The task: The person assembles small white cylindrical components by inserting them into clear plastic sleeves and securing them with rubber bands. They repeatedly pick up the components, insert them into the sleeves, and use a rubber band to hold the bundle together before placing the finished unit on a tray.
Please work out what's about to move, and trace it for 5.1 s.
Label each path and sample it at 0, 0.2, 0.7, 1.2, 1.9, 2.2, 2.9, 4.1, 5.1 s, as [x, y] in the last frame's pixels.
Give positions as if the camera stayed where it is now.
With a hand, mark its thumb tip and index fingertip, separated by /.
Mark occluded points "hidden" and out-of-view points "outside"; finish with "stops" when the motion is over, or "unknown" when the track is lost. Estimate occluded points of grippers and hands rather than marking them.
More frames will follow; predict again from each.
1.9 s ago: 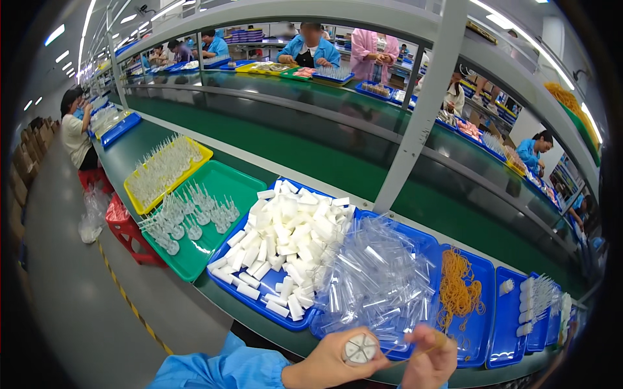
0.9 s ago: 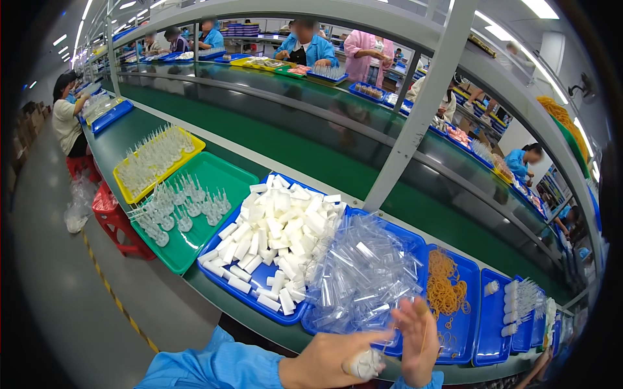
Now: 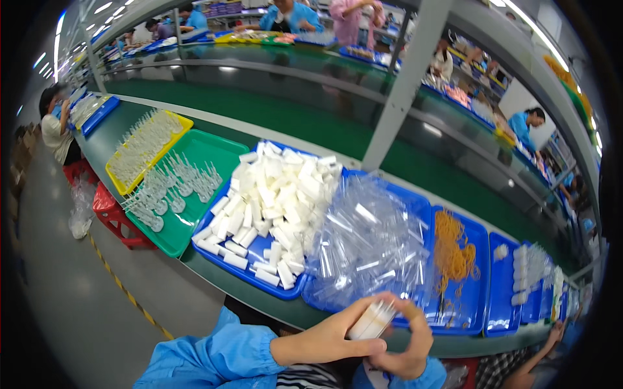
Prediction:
round bundle of white foam wedges: [372, 322] [374, 329] [362, 336] [365, 332] [355, 332] [362, 327] [378, 332] [506, 276] [498, 264]
orange rubber band: [377, 318] [378, 318] [366, 327] [370, 323] [358, 325] [366, 325] [382, 335] hidden hidden
left hand: [384, 350]/[389, 298] [359, 356]/[372, 303] [349, 356]/[367, 307] [356, 357]/[365, 299] [344, 348]/[368, 308] [350, 342]/[369, 307] [368, 351]/[390, 337] [349, 343]/[365, 314] [181, 204]/[180, 195]
right hand: [359, 353]/[403, 300] [370, 352]/[393, 300] [363, 355]/[380, 307] [359, 356]/[384, 304] [358, 354]/[368, 323] [365, 350]/[379, 327] [390, 338]/[396, 302] [506, 278]/[515, 277] [508, 261]/[511, 247]

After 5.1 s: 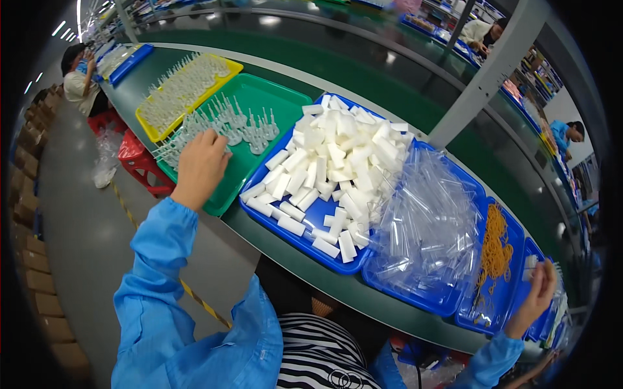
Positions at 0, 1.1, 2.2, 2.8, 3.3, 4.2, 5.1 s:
clear plastic pronged holder: hidden [221, 170] [338, 272] [346, 275] [339, 290] [273, 257] [320, 277]
white foam wedge: hidden hidden [347, 261] [374, 261] [364, 266] [280, 241] [332, 264]
left hand: [224, 154]/[224, 144] [224, 187]/[226, 174] [335, 275]/[340, 259] [343, 287]/[350, 275] [332, 296]/[343, 287] [275, 267]/[268, 258] [310, 286]/[326, 283]
right hand: [539, 273]/[544, 260] [317, 249]/[306, 229] [340, 276]/[349, 248] [381, 262]/[377, 230] [378, 260]/[372, 237] [321, 235]/[320, 228] [370, 218]/[370, 201]

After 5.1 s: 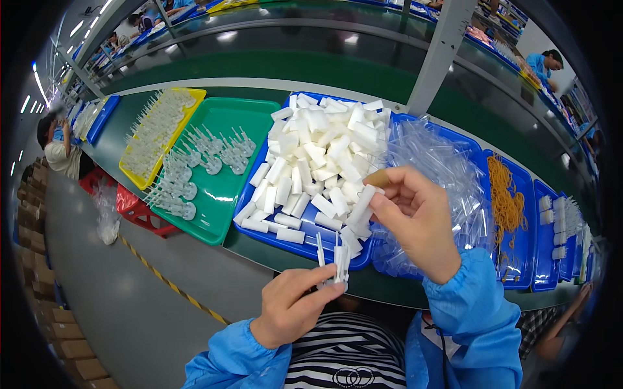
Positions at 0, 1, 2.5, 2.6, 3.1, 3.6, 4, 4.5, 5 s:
clear plastic pronged holder: [333, 279] [296, 264] [334, 285] [334, 283] [320, 273] [319, 268] [320, 272] [323, 273] [325, 275]
white foam wedge: [342, 263] [298, 242] [352, 269] [349, 268] [329, 242] [328, 240] [332, 246] [336, 254] [334, 256]
white foam wedge: [361, 207] [289, 241] [332, 268] [324, 262] [306, 252] [304, 249] [310, 250] [313, 251] hidden
white foam wedge: hidden hidden [341, 242] [335, 255] [317, 251] [316, 247] [321, 250] [324, 253] hidden
left hand: [326, 290]/[339, 284] [296, 272]/[286, 264] [326, 301]/[342, 291] [324, 297]/[337, 288] [317, 280]/[301, 274] [316, 277]/[299, 271] [317, 277]/[302, 272] [317, 277]/[302, 273] [321, 278]/[307, 277]
right hand: [365, 209]/[361, 192] [330, 237]/[327, 229] [342, 233]/[333, 217] [337, 243]/[327, 227] [339, 257]/[331, 211] [331, 283]/[332, 219] [339, 272]/[337, 221] [340, 274]/[337, 228] [337, 285]/[330, 232]

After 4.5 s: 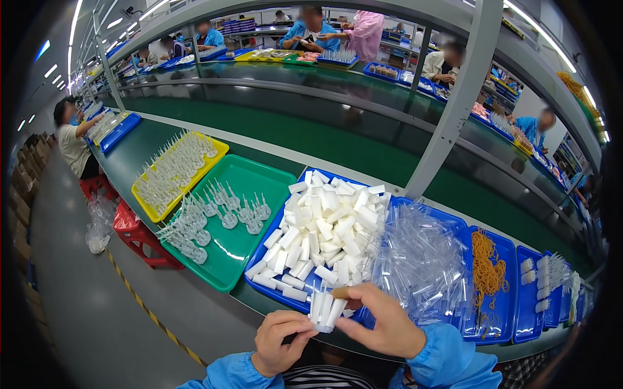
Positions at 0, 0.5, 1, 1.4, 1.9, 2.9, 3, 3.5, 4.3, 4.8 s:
clear plastic pronged holder: [323, 326] [325, 327] [327, 328] [331, 321] [303, 315] [286, 304] [288, 304] [327, 336] [322, 333] [270, 308]
white foam wedge: hidden hidden hidden hidden hidden hidden hidden [356, 273] [331, 324] [266, 294]
left hand: [316, 329]/[305, 324] [319, 330]/[309, 327] [324, 334]/[316, 328] [322, 330]/[312, 314] [296, 321]/[287, 310] [283, 314]/[278, 306] [283, 314]/[278, 306] [316, 351]/[328, 339] [312, 334]/[310, 326] [266, 317]/[258, 311]
right hand: [338, 327]/[339, 291] [334, 336]/[335, 293] [336, 335]/[336, 297] [339, 329]/[348, 289] [350, 313]/[355, 277] [317, 296]/[316, 290] [317, 295]/[317, 290] [362, 269]/[367, 260] [343, 321]/[335, 307] [297, 303]/[297, 288]

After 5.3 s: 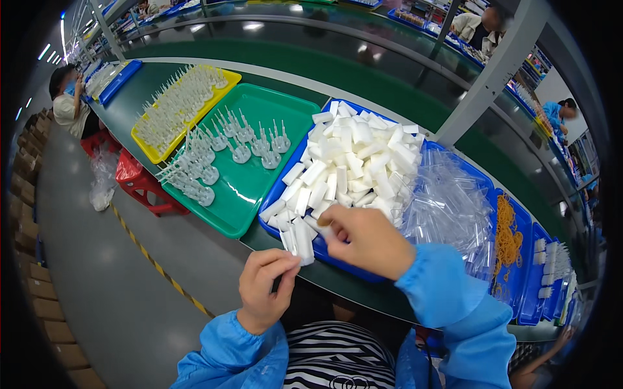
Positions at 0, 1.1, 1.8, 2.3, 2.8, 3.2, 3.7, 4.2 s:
clear plastic pronged holder: [303, 259] [350, 294] [338, 287] [314, 272] [316, 271] [336, 287] [358, 300] [389, 301]
white foam wedge: [320, 227] [373, 249] [346, 270] [315, 255] hidden hidden hidden hidden
white foam wedge: hidden hidden hidden hidden [340, 220] [349, 244] [382, 258] [420, 290]
left hand: [293, 266]/[294, 261] [337, 311]/[357, 298] [333, 289]/[328, 278] [308, 280]/[309, 271] [308, 282]/[319, 270] [325, 308]/[346, 293] [344, 317]/[367, 306] [368, 316]/[400, 311]
right hand: [328, 237]/[329, 225] [370, 229]/[370, 231] [350, 262]/[353, 252] [359, 218]/[359, 208] [350, 224]/[346, 213] [354, 238]/[356, 221] [389, 257]/[388, 236] [423, 292]/[427, 276]

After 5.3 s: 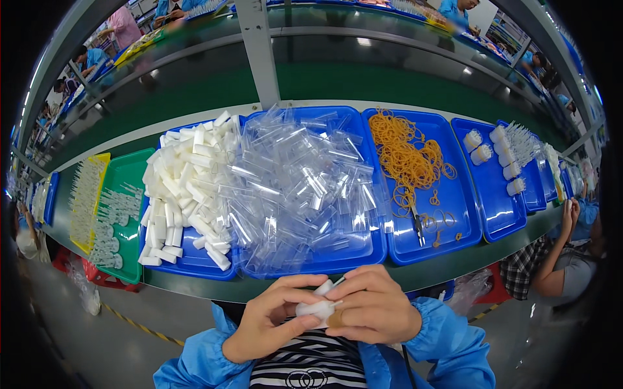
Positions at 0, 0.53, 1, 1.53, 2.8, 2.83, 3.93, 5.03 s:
clear plastic pronged holder: [306, 313] [294, 308] [289, 291] [275, 288] [296, 294] [296, 294] [304, 314] [283, 286]
clear plastic sleeve: hidden hidden [349, 253] [322, 272] [315, 290] [315, 290] [324, 315] hidden
left hand: [315, 320]/[321, 297] [300, 312]/[304, 289] [298, 299]/[299, 277] [285, 294]/[287, 274] [297, 308]/[289, 295] [297, 309]/[290, 297] [308, 324]/[310, 295] [294, 299]/[293, 275]
right hand: [332, 328]/[336, 316] [337, 257]/[326, 238] [333, 262]/[358, 226] [306, 282]/[329, 251] [326, 286]/[336, 260] [325, 290]/[334, 264] [334, 319]/[332, 298] [323, 272]/[339, 242]

